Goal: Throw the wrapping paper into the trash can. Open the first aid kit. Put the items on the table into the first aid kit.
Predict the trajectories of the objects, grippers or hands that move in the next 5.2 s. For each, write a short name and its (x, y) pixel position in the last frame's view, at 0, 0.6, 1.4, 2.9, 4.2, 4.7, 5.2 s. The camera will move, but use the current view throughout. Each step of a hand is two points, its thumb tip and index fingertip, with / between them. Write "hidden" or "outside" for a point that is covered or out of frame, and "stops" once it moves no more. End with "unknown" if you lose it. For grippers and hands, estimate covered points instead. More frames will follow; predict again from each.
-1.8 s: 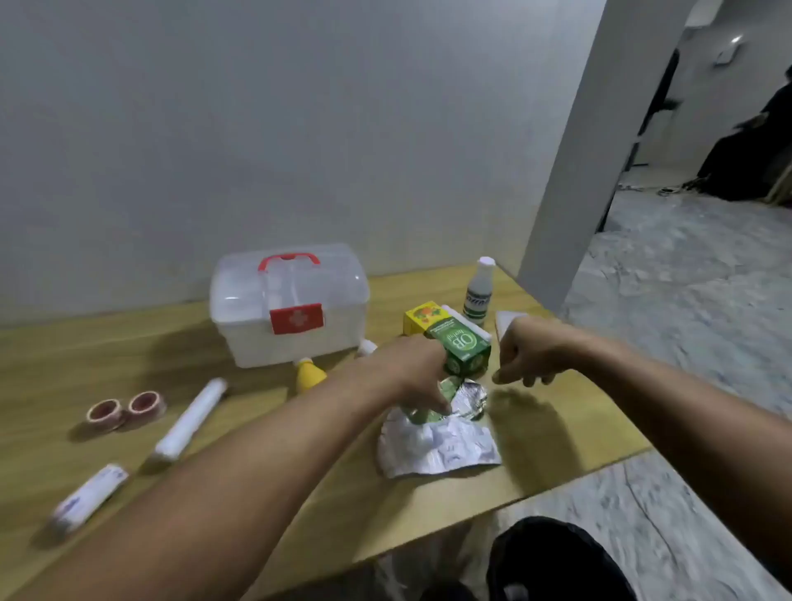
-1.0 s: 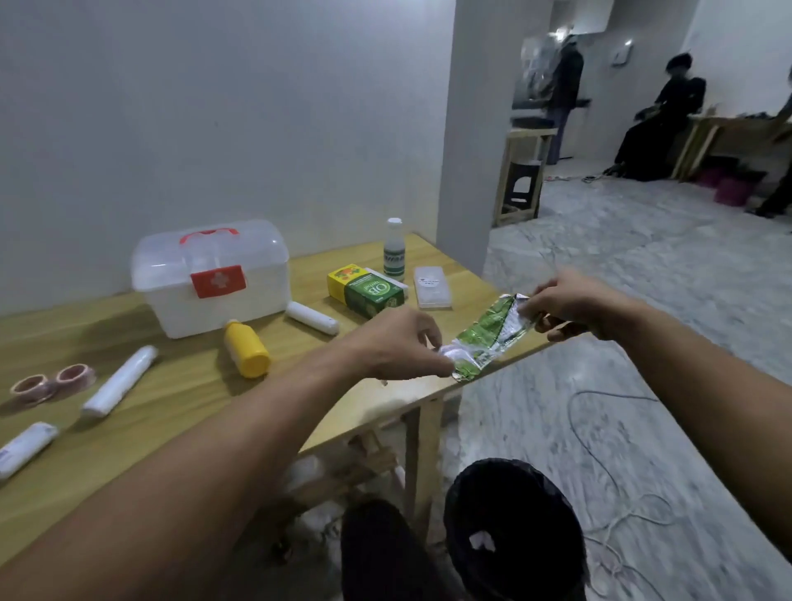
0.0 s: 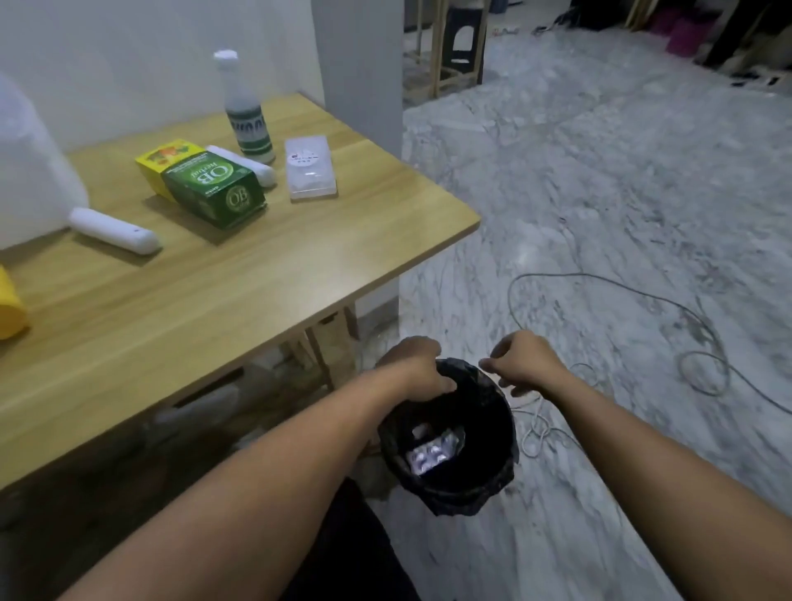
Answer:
green foil wrapper: (467, 432) (425, 532) hidden hidden hidden hidden hidden
first aid kit with clear lid and red latch: (22, 155) (22, 155) outside outside outside stops
green and yellow box: (200, 183) (200, 183) (200, 183) (200, 183) (187, 183) outside outside
left hand: (457, 381)/(437, 353) (366, 223)/(351, 200) outside outside outside outside outside
right hand: (478, 361)/(493, 368) (412, 187)/(408, 169) outside outside (186, 199)/(157, 148) outside outside

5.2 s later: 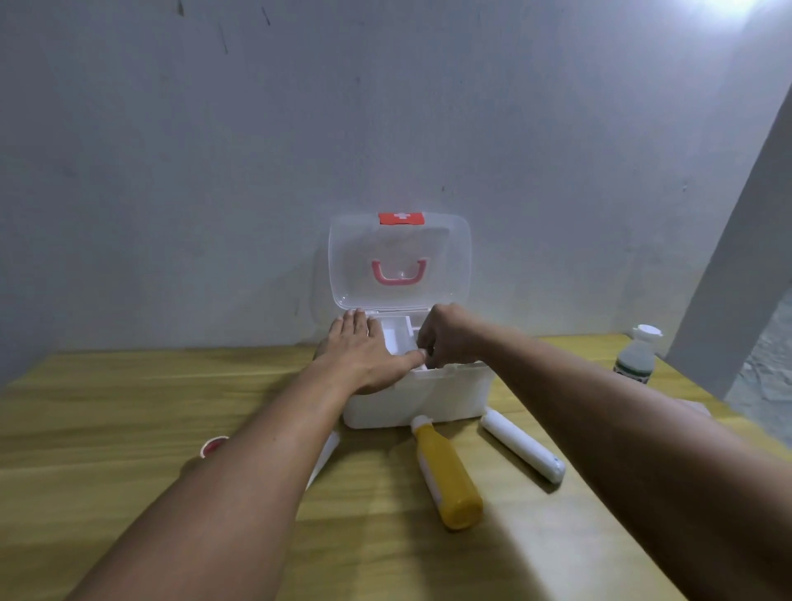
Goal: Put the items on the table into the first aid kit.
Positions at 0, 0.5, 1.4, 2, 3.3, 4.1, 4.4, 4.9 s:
green and yellow box: (448, 345) (429, 357) (429, 357) hidden hidden hidden hidden hidden
flat clear packet: (693, 408) (693, 408) (635, 359) (428, 346) hidden hidden hidden hidden
white bottle with green label: (636, 358) (636, 358) (636, 358) (636, 358) (461, 331) (434, 349) stops
yellow bottle: (447, 475) (447, 475) (447, 475) (447, 475) (447, 475) (447, 475) (456, 484) (485, 302)
left hand: (422, 352)/(371, 309) (430, 345)/(398, 305) (407, 332)/(404, 310) (406, 331)/(402, 310) (388, 340)/(401, 308) (397, 339)/(401, 310) stops
right hand: (426, 365)/(416, 356) (593, 383)/(606, 381) (639, 373)/(643, 349) (435, 359)/(422, 329) (464, 308)/(466, 281) (470, 403)/(488, 404) (419, 464)/(444, 452) (480, 294)/(482, 259)

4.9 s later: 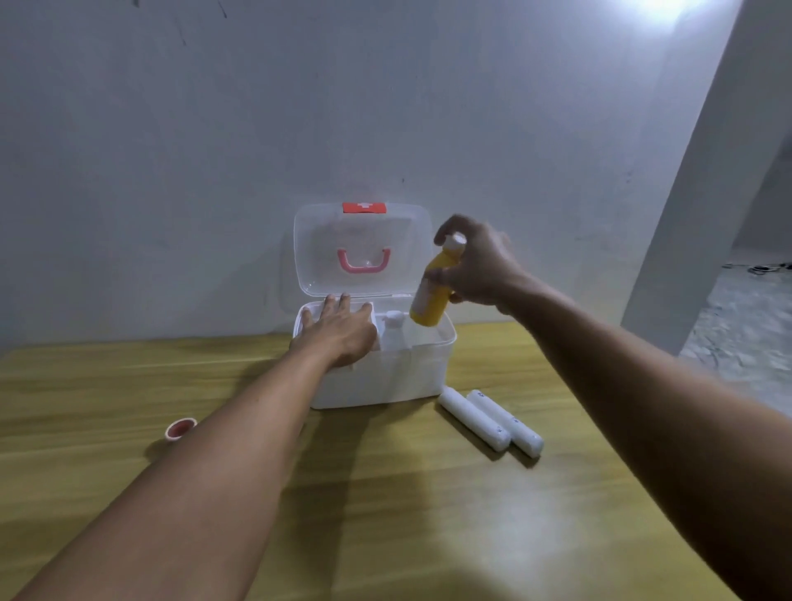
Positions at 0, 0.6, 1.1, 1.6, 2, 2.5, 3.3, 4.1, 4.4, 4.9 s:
yellow bottle: (436, 284) (419, 325) stops
long white gauze roll: (474, 419) (474, 419) (491, 426) (420, 296) hidden hidden hidden hidden hidden hidden
long white gauze roll: (506, 423) (506, 423) (530, 438) (432, 290) hidden hidden hidden hidden hidden hidden
pair of red tape rolls: (181, 430) (181, 430) (181, 430) (181, 430) (181, 430) (181, 430) (311, 324) (324, 342) stops
short printed bandage roll: hidden hidden hidden hidden hidden (160, 521) (160, 521) (160, 521) (141, 505) hidden
long white gauze roll: hidden hidden hidden hidden (262, 454) (262, 454) (262, 454) (262, 454) (262, 454) (265, 389)
left hand: (359, 321)/(367, 296) (364, 321)/(367, 296) (363, 324)/(365, 296) (359, 321)/(367, 297) (344, 290)/(353, 278) (214, 397)/(232, 383) (307, 325)/(314, 338) (282, 379)/(261, 369) (167, 505)/(167, 477) (273, 397)/(264, 389)
right hand: (432, 276)/(434, 244) (414, 316)/(416, 287) (471, 418)/(460, 390) (401, 299)/(420, 263) (398, 306)/(414, 300) (367, 320)/(381, 298) (367, 320)/(380, 304) (370, 318)/(383, 307) stops

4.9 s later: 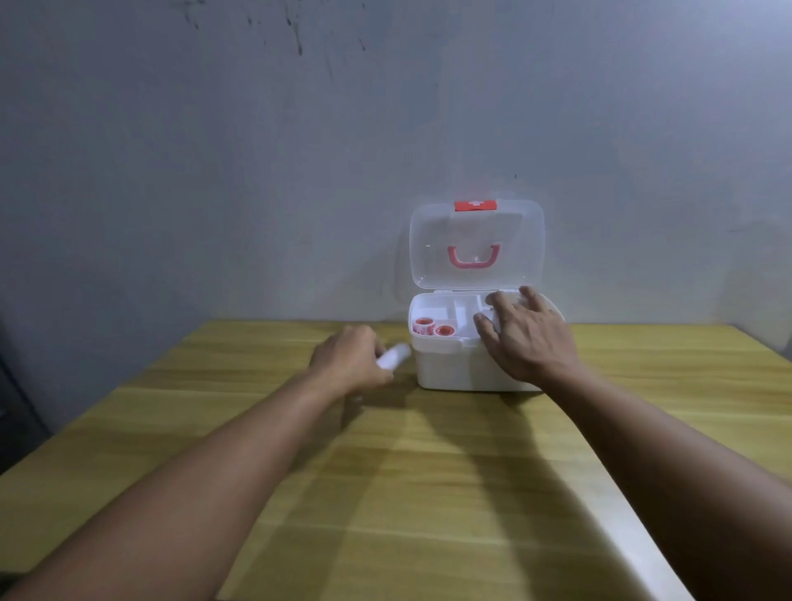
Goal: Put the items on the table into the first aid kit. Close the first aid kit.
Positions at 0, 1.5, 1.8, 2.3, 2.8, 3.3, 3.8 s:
first aid kit with clear lid and red latch: (476, 245) (478, 244) (478, 244) (475, 265) (483, 309) (484, 307) (478, 292)
long white gauze roll: (386, 362) (471, 317) (471, 317) (471, 317) hidden hidden hidden
left hand: (390, 371)/(382, 364) (452, 230)/(429, 200) (438, 231)/(432, 204) (435, 272)/(432, 250) (469, 344)/(450, 297) (472, 343)/(453, 296) (468, 319)/(448, 281)
right hand: (481, 311)/(492, 302) (492, 312)/(495, 290) (502, 269)/(511, 251) (505, 272)/(495, 250) (511, 343)/(511, 291) (510, 339)/(508, 293) (503, 320)/(503, 284)

